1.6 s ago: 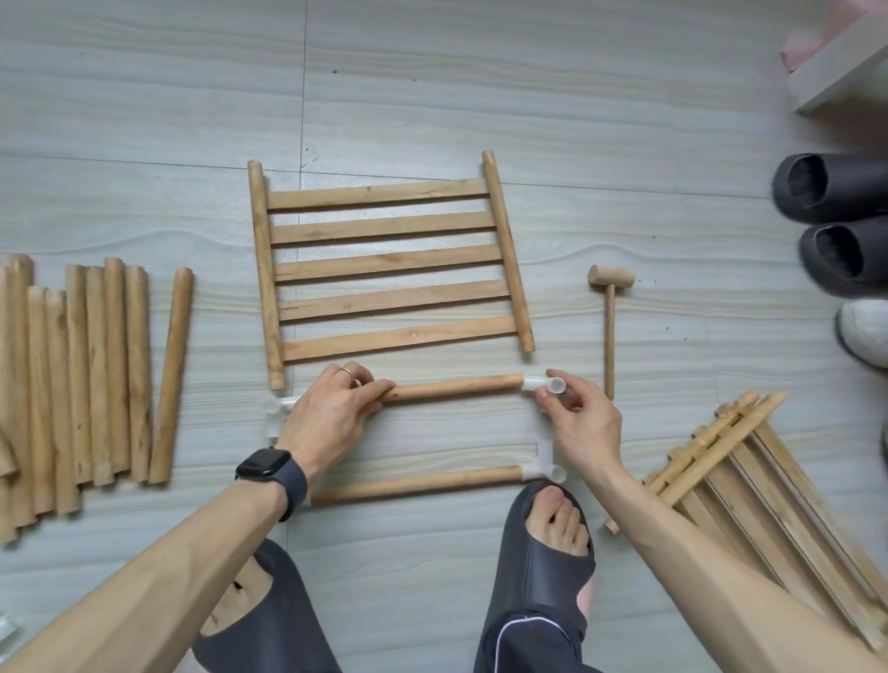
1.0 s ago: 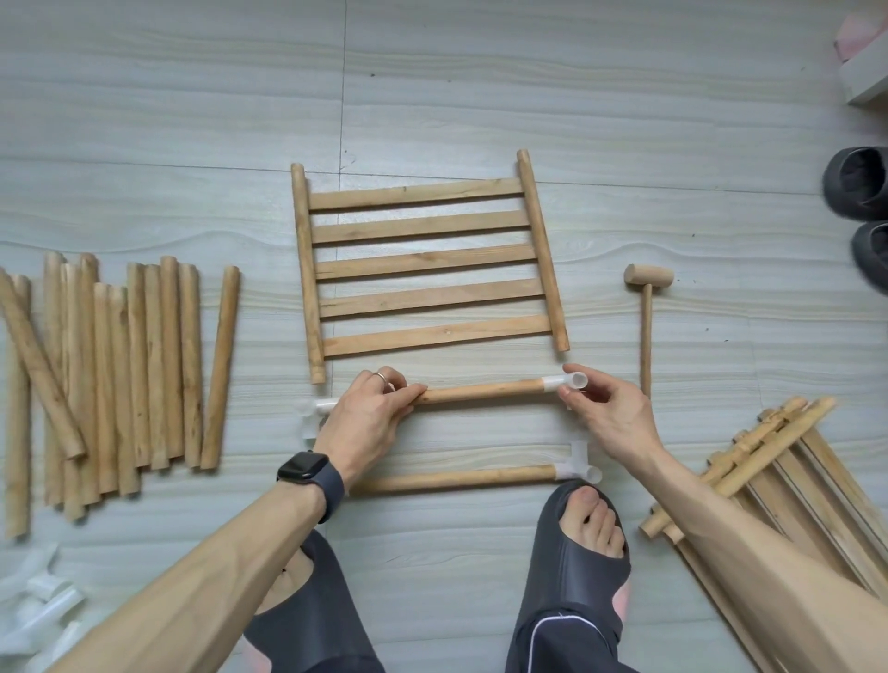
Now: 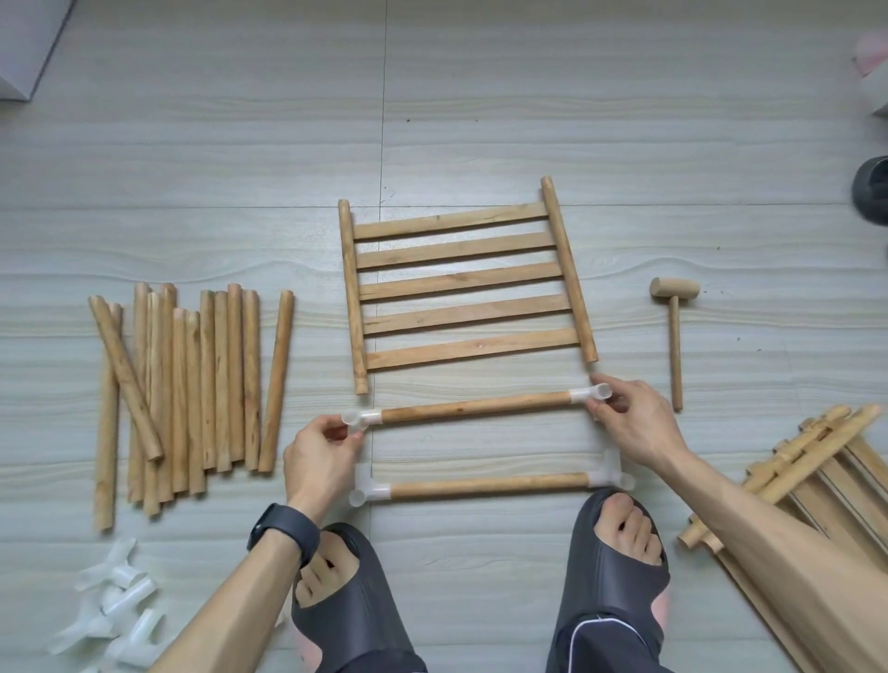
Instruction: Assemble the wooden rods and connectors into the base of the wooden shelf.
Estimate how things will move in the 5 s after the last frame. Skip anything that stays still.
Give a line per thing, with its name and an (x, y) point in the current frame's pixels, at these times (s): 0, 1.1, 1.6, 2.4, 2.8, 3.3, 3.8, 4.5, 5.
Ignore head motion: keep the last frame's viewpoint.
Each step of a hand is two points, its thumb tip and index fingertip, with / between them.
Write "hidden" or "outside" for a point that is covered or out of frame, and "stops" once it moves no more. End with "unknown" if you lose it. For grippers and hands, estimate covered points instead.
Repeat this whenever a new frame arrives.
wooden rod with white end connectors: (477, 407) (478, 403) (495, 399) (490, 388) (520, 398) (509, 400) (515, 402) (518, 410) (522, 404)
left hand: (358, 424)/(350, 423) (389, 438)/(392, 397) (462, 394)/(466, 385) (430, 381)/(433, 390) (458, 418)/(457, 421) (360, 346)/(349, 336) (388, 353)/(372, 330) (387, 360)/(370, 338) (389, 362)/(371, 341)
right hand: (589, 401)/(591, 379) (541, 457)/(550, 444) (523, 454)/(520, 461) (563, 373)/(547, 391) (514, 388)/(509, 397) (499, 392)/(491, 402) (506, 394)/(500, 406) (511, 400)/(505, 415) (513, 394)/(507, 407)

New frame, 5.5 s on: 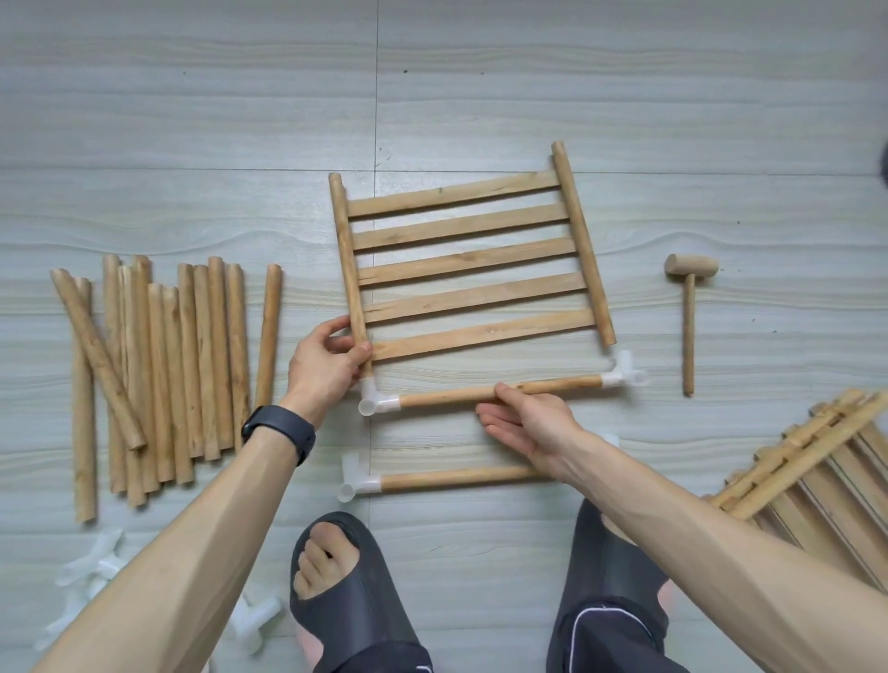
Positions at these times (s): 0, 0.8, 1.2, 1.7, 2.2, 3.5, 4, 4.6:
slatted wooden shelf panel: (468, 261) (458, 254) (438, 255) (445, 250) (457, 239) (457, 277) (461, 261) (461, 261)
wooden rod with white end connectors: (501, 391) (477, 382) (456, 383) (460, 381) (464, 373) (482, 417) (494, 415) (468, 407)
left hand: (367, 342)/(351, 318) (496, 342)/(510, 307) (493, 324)/(522, 310) (510, 319)/(528, 306) (515, 314)/(541, 295) (356, 376)/(362, 386) (332, 363)/(357, 379) (327, 330)/(367, 347)
right hand: (493, 384)/(486, 398) (609, 352)/(604, 349) (590, 356)/(583, 358) (594, 350)/(556, 349) (601, 350)/(570, 345) (584, 405)/(568, 388) (609, 410)/(583, 383) (595, 404)/(586, 382)

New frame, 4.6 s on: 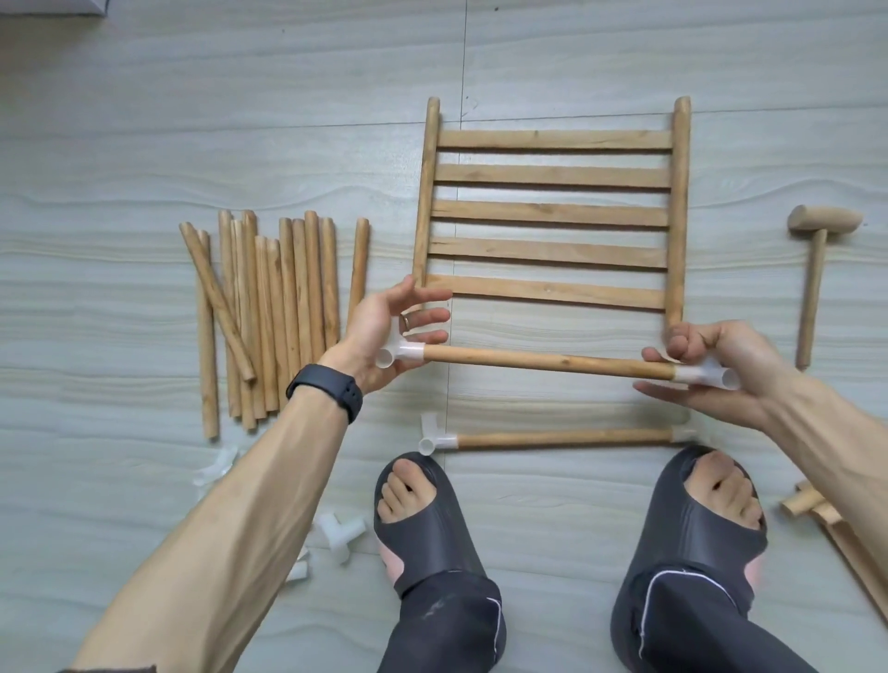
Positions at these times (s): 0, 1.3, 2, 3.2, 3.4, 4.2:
slatted wooden shelf panel: (551, 214) (551, 214) (551, 204) (568, 192) (555, 200) (545, 212)
wooden rod with white end connectors: (549, 362) (548, 351) (543, 345) (549, 330) (546, 338) (546, 348)
left hand: (414, 280)/(451, 299) (408, 316)/(417, 305) (423, 310)/(413, 304) (430, 266)/(418, 279) (422, 284)/(415, 296) (408, 285)/(428, 304)
right hand: (691, 368)/(682, 344) (676, 327)/(663, 328) (666, 319)/(674, 318) (687, 308)/(682, 320) (685, 305)/(682, 317) (688, 288)/(661, 309)

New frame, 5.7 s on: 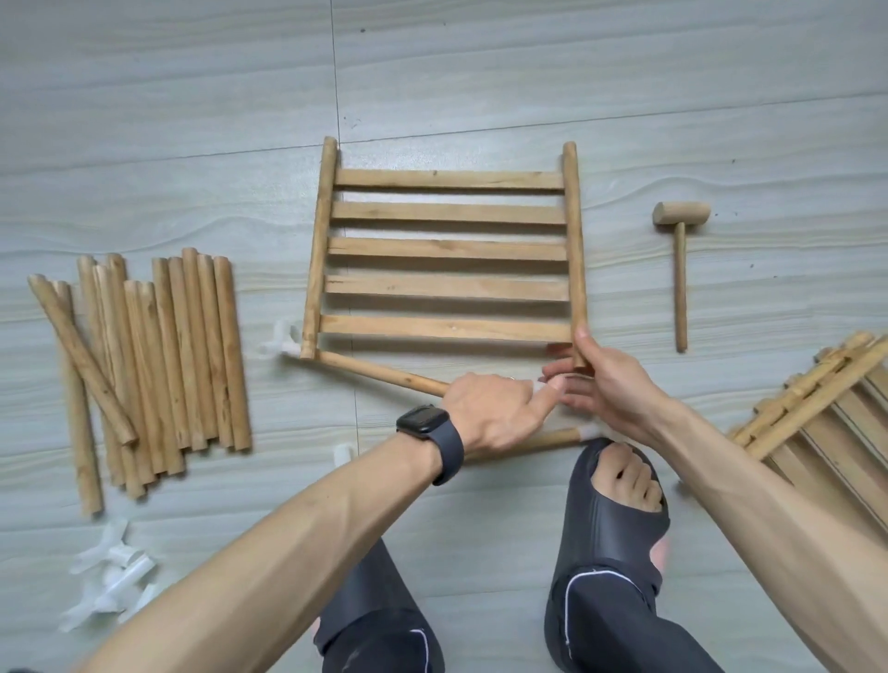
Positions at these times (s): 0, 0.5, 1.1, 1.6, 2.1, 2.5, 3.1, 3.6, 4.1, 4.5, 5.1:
slatted wooden shelf panel: (448, 250) (443, 256) (440, 246) (440, 236) (467, 210) (468, 215) (460, 208) (447, 176) (414, 112) (416, 92) (427, 89)
wooden rod with white end connectors: (423, 384) (429, 386) (435, 400) (435, 380) (501, 346) (507, 346) (503, 339) (512, 332) (498, 274) (496, 267) (518, 261)
left hand: (566, 387)/(516, 416) (580, 401)/(548, 395) (591, 400)/(557, 393) (586, 395)/(567, 385) (353, 300)/(324, 301) (376, 323)/(357, 308) (371, 320)/(376, 307) (381, 323)/(407, 279) (367, 256)/(376, 201) (373, 220)/(382, 157) (394, 218)/(391, 155)
right hand: (573, 326)/(550, 354) (567, 342)/(560, 358) (568, 332)/(558, 351) (573, 322)/(559, 341) (582, 285)/(601, 269) (397, 392)/(408, 362) (407, 371)/(416, 363) (435, 360)/(428, 344) (421, 291)/(411, 274) (429, 275)/(415, 257) (447, 270)/(435, 253)

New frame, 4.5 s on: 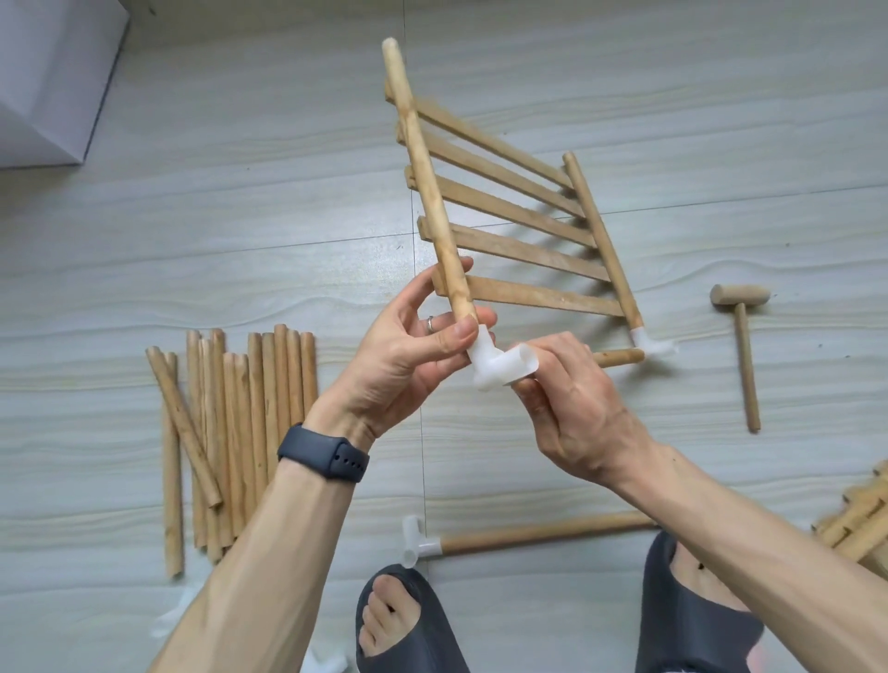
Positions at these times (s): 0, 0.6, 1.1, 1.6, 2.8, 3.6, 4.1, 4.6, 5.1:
slatted wooden shelf panel: (506, 211) (515, 207) (521, 201) (489, 273) (497, 307) (531, 278) (507, 306) (488, 297) (506, 305)
wooden rod with white end connectors: (583, 361) (600, 355) (605, 339) (546, 389) (510, 425) (455, 360) (400, 276) (415, 225) (481, 207)
left hand: (488, 330)/(479, 265) (498, 323)/(486, 263) (499, 295)/(490, 262) (419, 363)/(416, 366) (401, 404)/(418, 380) (415, 330)/(382, 287) (375, 345)/(388, 290) (431, 378)/(385, 353) (412, 448)/(374, 494)
right hand: (520, 366)/(505, 348) (536, 362)/(522, 344) (537, 345)/(527, 326) (514, 408)/(508, 339) (611, 415)/(594, 375) (506, 415)/(546, 397) (595, 420)/(610, 417) (562, 397)/(545, 351) (623, 427)/(649, 411)

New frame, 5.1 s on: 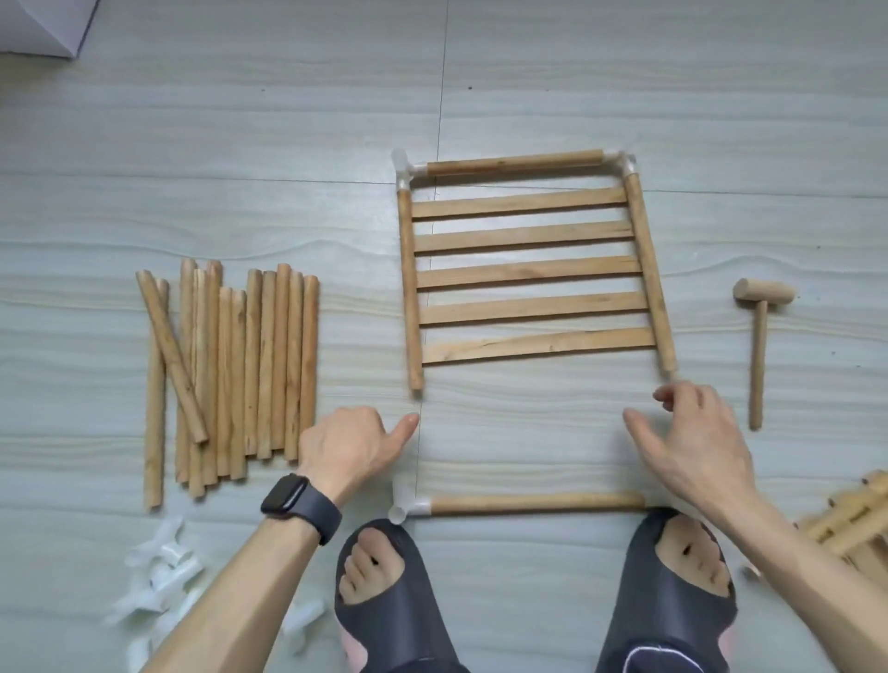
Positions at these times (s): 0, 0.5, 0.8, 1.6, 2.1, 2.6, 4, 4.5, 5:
slatted wooden shelf panel: (529, 272) (529, 272) (529, 272) (531, 253) (515, 237) (508, 235) (538, 219) (523, 213) (510, 211)
wooden rod with white end connectors: (515, 164) (515, 164) (515, 164) (506, 147) (480, 137) (463, 139) (480, 116) (449, 117) (431, 117)
wooden rod with white end connectors: (537, 502) (551, 448) (549, 411) (562, 384) (561, 359) (567, 350) (639, 331) (639, 311) (632, 310)
left hand: (413, 408)/(368, 449) (433, 421)/(415, 394) (420, 399)/(412, 382) (439, 377)/(432, 372) (439, 352)/(430, 367) (448, 367)/(445, 375) (526, 381)/(538, 349) (537, 367)/(549, 344) (538, 367)/(541, 346)
right hand: (630, 411)/(657, 399) (676, 421)/(702, 404) (681, 377)/(691, 368) (677, 352)/(689, 325) (679, 313)/(687, 288) (606, 318)/(619, 283) (525, 395)/(529, 317) (546, 379)/(536, 298) (542, 388)/(530, 284)

